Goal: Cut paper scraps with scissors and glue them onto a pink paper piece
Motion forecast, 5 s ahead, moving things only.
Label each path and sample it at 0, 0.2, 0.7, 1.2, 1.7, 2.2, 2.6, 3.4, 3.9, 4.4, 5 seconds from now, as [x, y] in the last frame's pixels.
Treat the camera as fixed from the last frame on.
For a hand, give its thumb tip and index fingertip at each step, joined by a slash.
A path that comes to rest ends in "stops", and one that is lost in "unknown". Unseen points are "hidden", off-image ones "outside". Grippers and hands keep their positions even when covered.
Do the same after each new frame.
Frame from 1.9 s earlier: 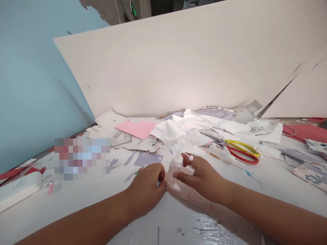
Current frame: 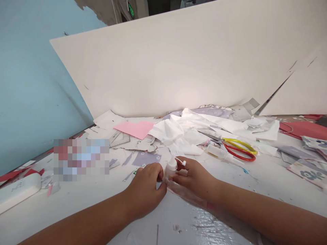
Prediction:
small white glue bottle: [170, 169] [172, 167] [170, 172] [169, 174] [189, 177] [190, 176] [191, 165] [195, 158] [199, 161] stops
left hand: [163, 180]/[160, 183] [161, 181]/[160, 183] [161, 183]/[161, 173] [156, 183]/[159, 173] [162, 179]/[160, 176] [163, 180]/[161, 176] [163, 180]/[162, 177] [162, 180]/[163, 176] [167, 189]/[172, 171] [169, 190]/[175, 177] [156, 167]/[159, 163]
right hand: [174, 177]/[179, 176] [174, 176]/[178, 174] [174, 179]/[174, 177] [172, 182]/[173, 179] [197, 189]/[198, 176] [196, 188]/[198, 175] [192, 177]/[193, 167] [202, 166]/[197, 157] [223, 159]/[205, 146] [234, 155]/[235, 148] [232, 146]/[231, 145]

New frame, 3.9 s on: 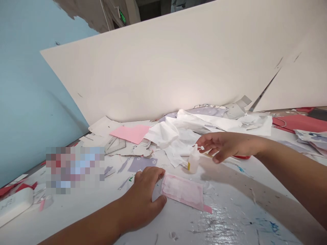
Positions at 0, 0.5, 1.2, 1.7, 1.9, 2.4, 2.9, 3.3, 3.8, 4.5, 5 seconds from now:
red and yellow scissors: [236, 156] [227, 145] [227, 145] [231, 136] [231, 135] [231, 131] [230, 133] [229, 134] [229, 134] [238, 128] [258, 103]
left hand: [162, 195]/[166, 176] [163, 196]/[169, 181] [150, 172]/[153, 169] [151, 152]/[148, 152] [148, 149]/[147, 149] [151, 146]/[146, 143] [151, 156]/[147, 151] [148, 151]/[147, 143] [155, 145]/[149, 146] [154, 150]/[153, 145] [150, 146]/[150, 146]
right hand: [215, 160]/[198, 148] [228, 154]/[228, 147] [227, 145]/[227, 143] [231, 140]/[236, 142] unknown

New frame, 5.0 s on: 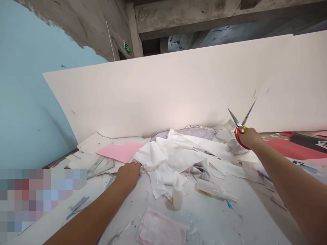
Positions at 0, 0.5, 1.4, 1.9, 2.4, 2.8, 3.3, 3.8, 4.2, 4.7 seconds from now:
red and yellow scissors: [241, 129] [236, 129] hidden hidden [231, 112] [230, 114] [239, 122] [247, 122] [244, 123] [259, 124]
flattened green carton with grey back: [227, 132] [226, 132] hidden hidden [189, 103] [188, 116] [192, 124] [195, 123] [205, 115] [170, 114]
right hand: [235, 134]/[237, 133] [233, 128]/[234, 126] unknown

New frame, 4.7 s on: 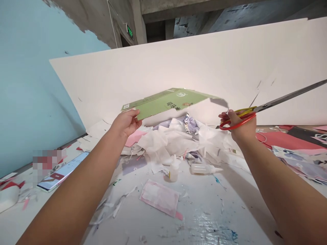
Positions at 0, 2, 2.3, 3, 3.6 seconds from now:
red and yellow scissors: [252, 112] [192, 137] [192, 136] [188, 133] [187, 131]
flattened green carton with grey back: [171, 102] hidden hidden [155, 116] [161, 119]
right hand: [228, 109]/[233, 114] [190, 133]/[192, 145] [189, 134]/[192, 146] [186, 129]/[187, 142] [186, 125]/[181, 139]

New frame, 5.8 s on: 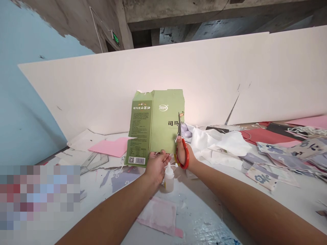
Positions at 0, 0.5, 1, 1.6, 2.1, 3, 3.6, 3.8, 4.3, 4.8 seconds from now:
red and yellow scissors: hidden [179, 139] [173, 144] [185, 137] stops
flattened green carton with grey back: [156, 127] [154, 128] [136, 121] [141, 109] [148, 114] [148, 113] [148, 112] [146, 114] [150, 115] [150, 115]
left hand: [165, 150]/[160, 152] [163, 147]/[157, 150] [147, 139]/[141, 140] [137, 137]/[133, 135] [137, 136]/[135, 134] unknown

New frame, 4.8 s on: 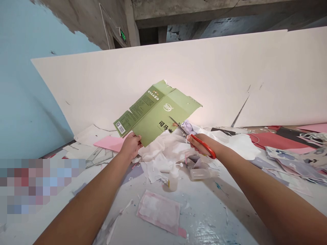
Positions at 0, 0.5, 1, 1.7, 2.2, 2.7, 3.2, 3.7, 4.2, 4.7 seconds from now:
red and yellow scissors: [192, 137] [189, 139] [190, 154] stops
flattened green carton with grey back: [157, 113] [148, 110] [162, 116] [162, 127] [162, 137] stops
small green cardboard scrap: hidden hidden [182, 130] [185, 135] [180, 131] [172, 138] [171, 136] [160, 168] [166, 192] [166, 218]
left hand: [140, 131]/[142, 131] [137, 132]/[136, 131] [149, 138]/[146, 135] unknown
right hand: [185, 137]/[194, 147] [182, 147]/[192, 151] [183, 136]/[185, 133] [184, 136]/[183, 136] [182, 131]/[182, 130] [175, 137]/[177, 141] [176, 133]/[177, 135] [168, 162]/[163, 167] [171, 192]/[165, 194] [176, 215]/[169, 212]

